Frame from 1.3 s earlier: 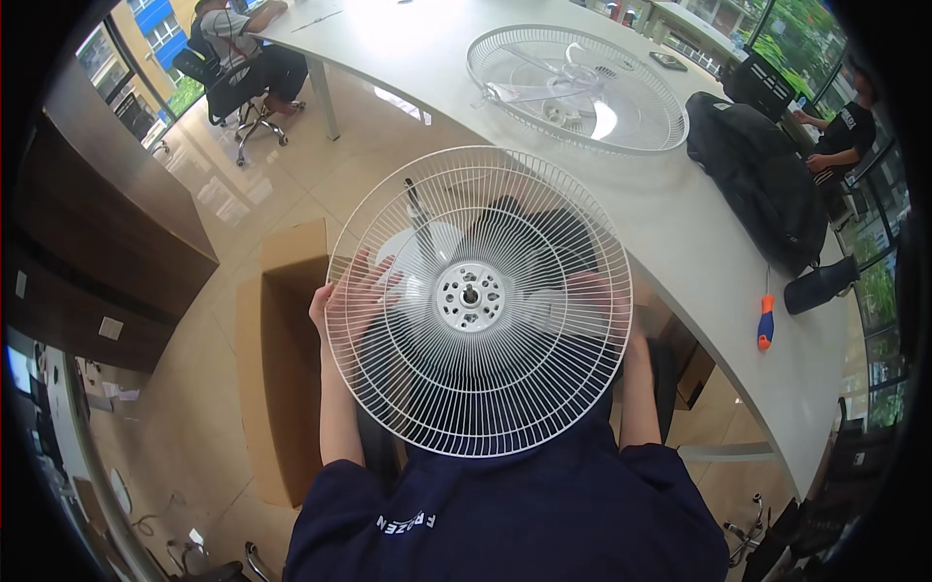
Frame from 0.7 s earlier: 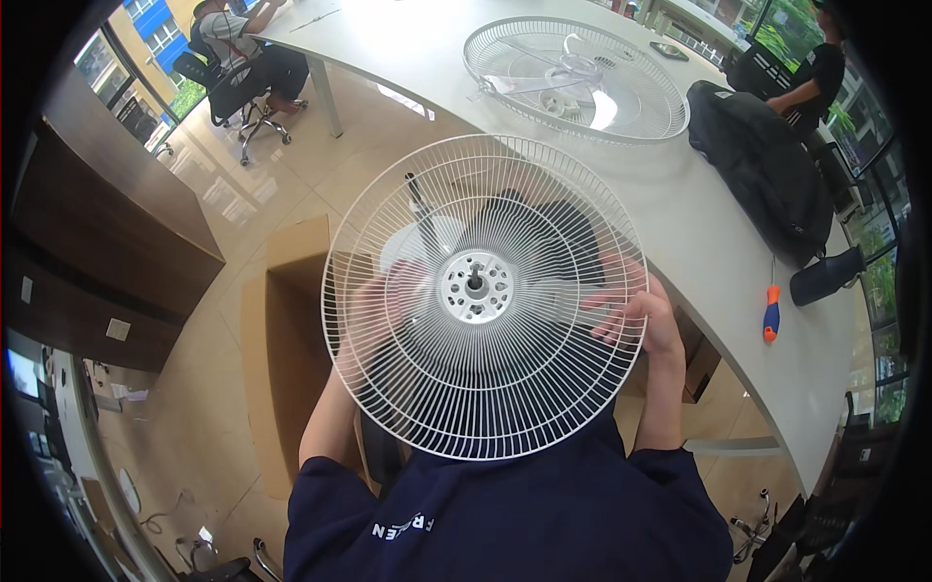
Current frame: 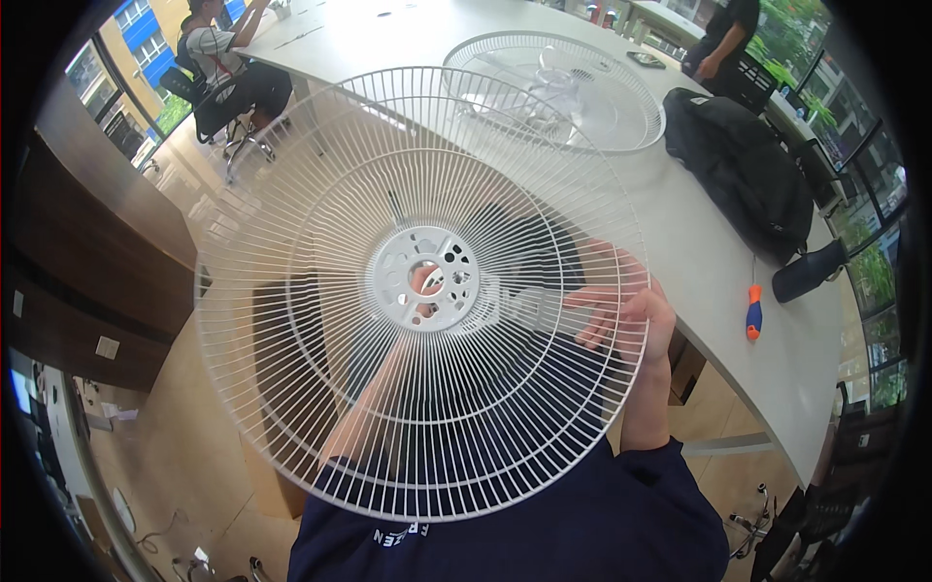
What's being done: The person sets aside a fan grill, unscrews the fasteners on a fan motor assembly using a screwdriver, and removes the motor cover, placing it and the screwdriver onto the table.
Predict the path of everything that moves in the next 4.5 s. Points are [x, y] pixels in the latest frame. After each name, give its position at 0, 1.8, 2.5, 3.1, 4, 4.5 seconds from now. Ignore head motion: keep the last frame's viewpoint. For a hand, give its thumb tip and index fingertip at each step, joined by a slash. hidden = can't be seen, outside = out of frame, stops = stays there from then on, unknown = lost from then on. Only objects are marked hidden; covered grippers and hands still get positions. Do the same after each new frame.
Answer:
white wire rear fan grill: [424, 279] [550, 82] stops
white fan motor assembly: [444, 297] [454, 315] [466, 321] stops
orange and blue screwdriver: [754, 304] [754, 304] [671, 276] [539, 304] [515, 320] [499, 316]
left hand: [437, 293]/[448, 277] [428, 306]/[437, 288] [454, 296]/[460, 281] stops
right hand: [633, 309]/[595, 249] [752, 288]/[769, 281] [677, 284]/[681, 273] [540, 315]/[555, 288] [503, 347]/[501, 328] [511, 316]/[494, 318]

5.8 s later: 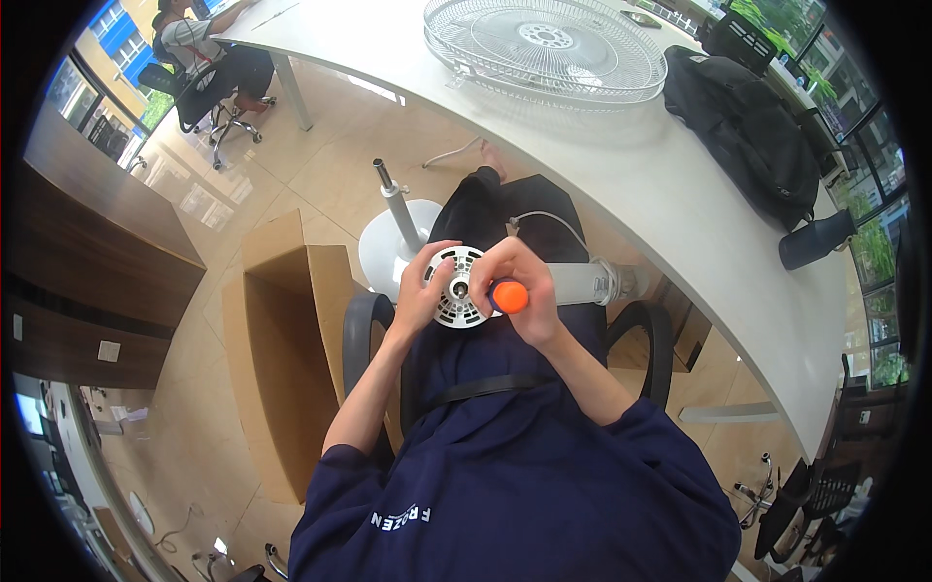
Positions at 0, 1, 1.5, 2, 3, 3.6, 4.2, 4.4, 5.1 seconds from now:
orange and blue screwdriver: [501, 297] [506, 279] [487, 279] [491, 276] [488, 269] [479, 271] [488, 267] [494, 266] [480, 271]
right hand: [536, 279]/[487, 275] [544, 266]/[501, 268] [485, 282]/[476, 273] [498, 262]/[472, 265] [488, 272]/[489, 246] [478, 278]/[460, 249] [505, 260]/[471, 228] [511, 262]/[468, 237] [492, 266]/[467, 257]

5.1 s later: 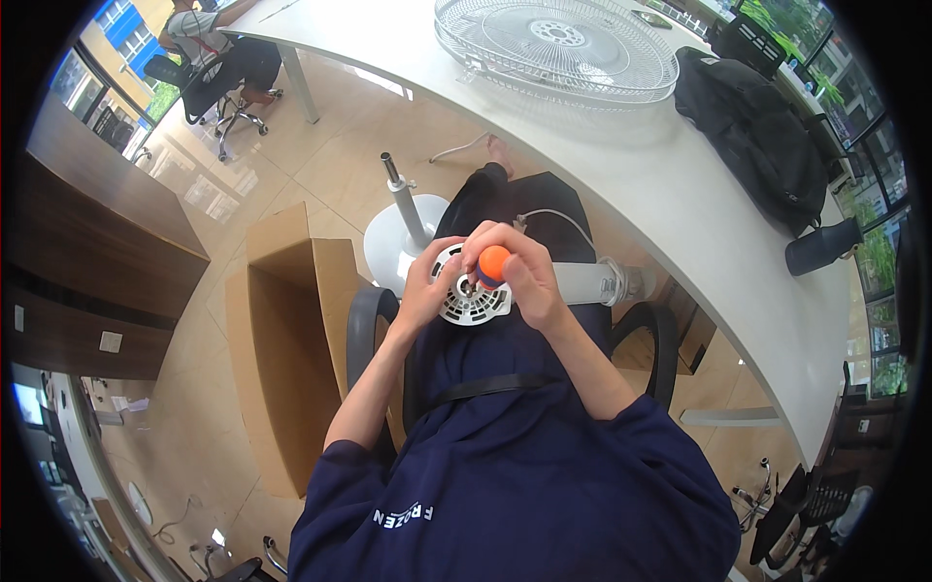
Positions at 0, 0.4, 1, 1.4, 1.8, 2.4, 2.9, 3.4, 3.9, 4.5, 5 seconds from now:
orange and blue screwdriver: [489, 269] [504, 262] [499, 273] [501, 275] [500, 285] [486, 271] [491, 278] [489, 287] [490, 280] [500, 275] [500, 274]
right hand: [502, 266]/[476, 255] [509, 275]/[496, 240] [508, 274]/[488, 260] [512, 262]/[487, 257] [479, 296]/[486, 270] [489, 271]/[473, 253] [491, 279]/[472, 249] [493, 293]/[472, 272] [493, 287]/[479, 251] [505, 279]/[482, 247] [513, 274]/[486, 247]

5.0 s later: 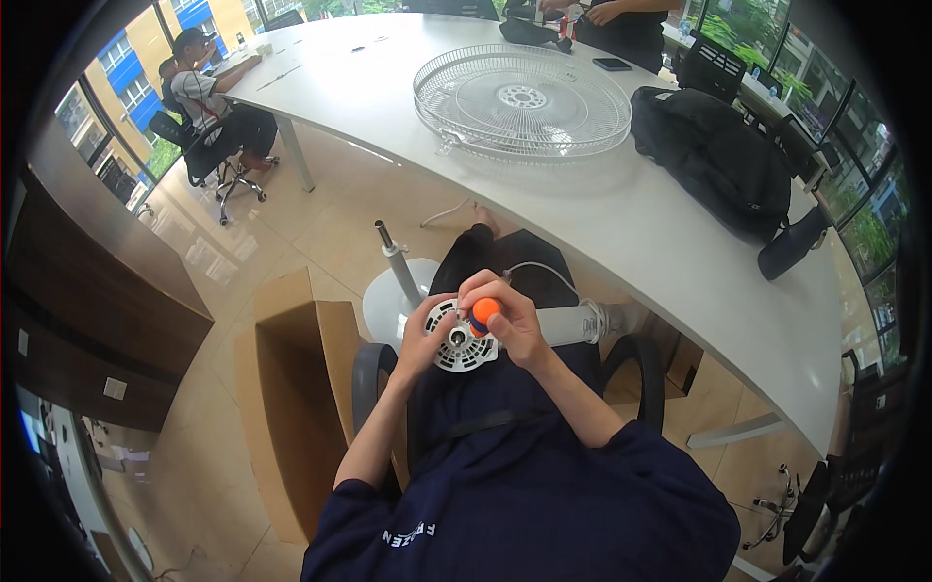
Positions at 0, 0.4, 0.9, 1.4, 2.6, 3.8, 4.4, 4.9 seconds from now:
orange and blue screwdriver: [481, 319] [487, 322] [483, 315] [495, 318] [499, 293] [458, 307] [448, 298] [443, 301]
right hand: [491, 318]/[467, 298] [461, 336]/[476, 300] [477, 321]/[479, 274] [490, 338]/[489, 304] [483, 297]/[492, 293] [447, 308]/[444, 305] [446, 279]/[434, 304] [441, 295]/[430, 295]

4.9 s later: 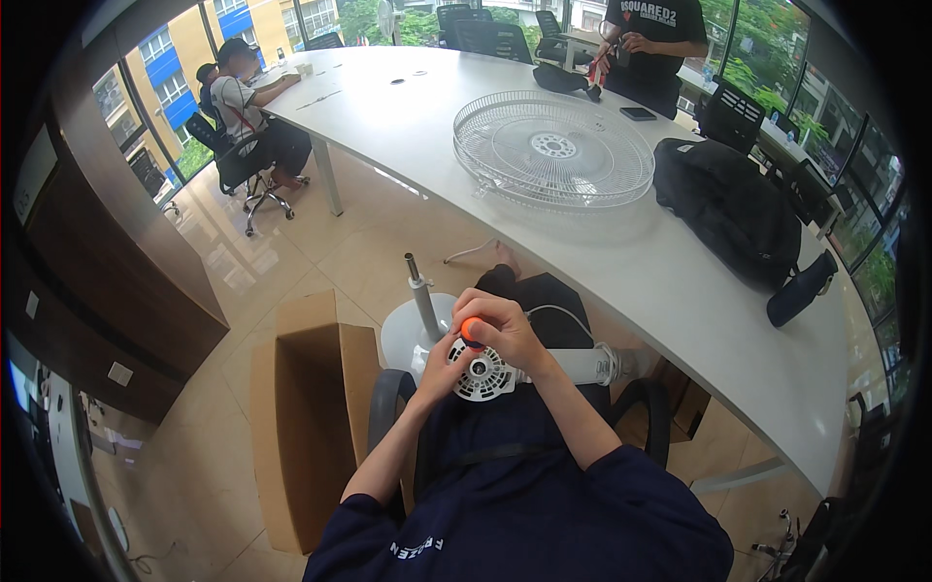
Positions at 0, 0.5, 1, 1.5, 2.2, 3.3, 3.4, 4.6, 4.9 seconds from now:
orange and blue screwdriver: [472, 335] [480, 344] [482, 329] [484, 329] [490, 325] [486, 322] [487, 325] [480, 320] [478, 331]
right hand: [471, 329]/[459, 328] [476, 337]/[453, 324] [491, 316]/[464, 326] [483, 320]/[464, 314] [481, 331]/[465, 303] [468, 335]/[465, 314] [467, 337]/[464, 315] [467, 334]/[465, 313] [458, 341]/[456, 328]

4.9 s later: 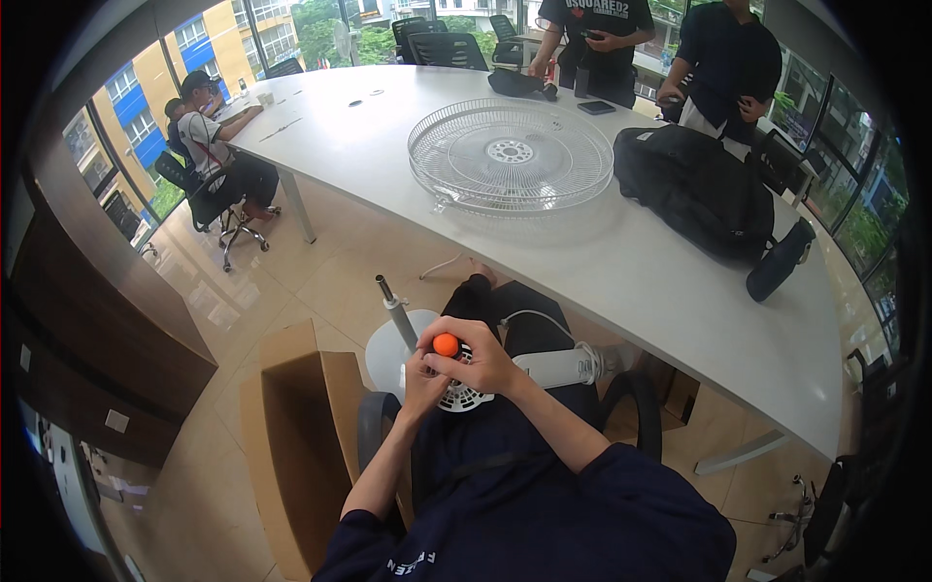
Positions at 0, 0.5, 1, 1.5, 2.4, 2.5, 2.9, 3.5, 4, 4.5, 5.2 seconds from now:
orange and blue screwdriver: [446, 348] [441, 349] [449, 339] [449, 339] [451, 336] [447, 338] [450, 334] [462, 336] [479, 333] [467, 346] [454, 354]
right hand: [427, 359]/[424, 347] [427, 364]/[419, 344] [435, 350]/[428, 334] [432, 352]/[428, 334] [433, 349]/[430, 332] [430, 351]/[427, 333] [430, 348]/[429, 330] [440, 333]/[455, 325] [459, 323]/[471, 321] [444, 348]/[457, 339] [445, 368]/[439, 337]

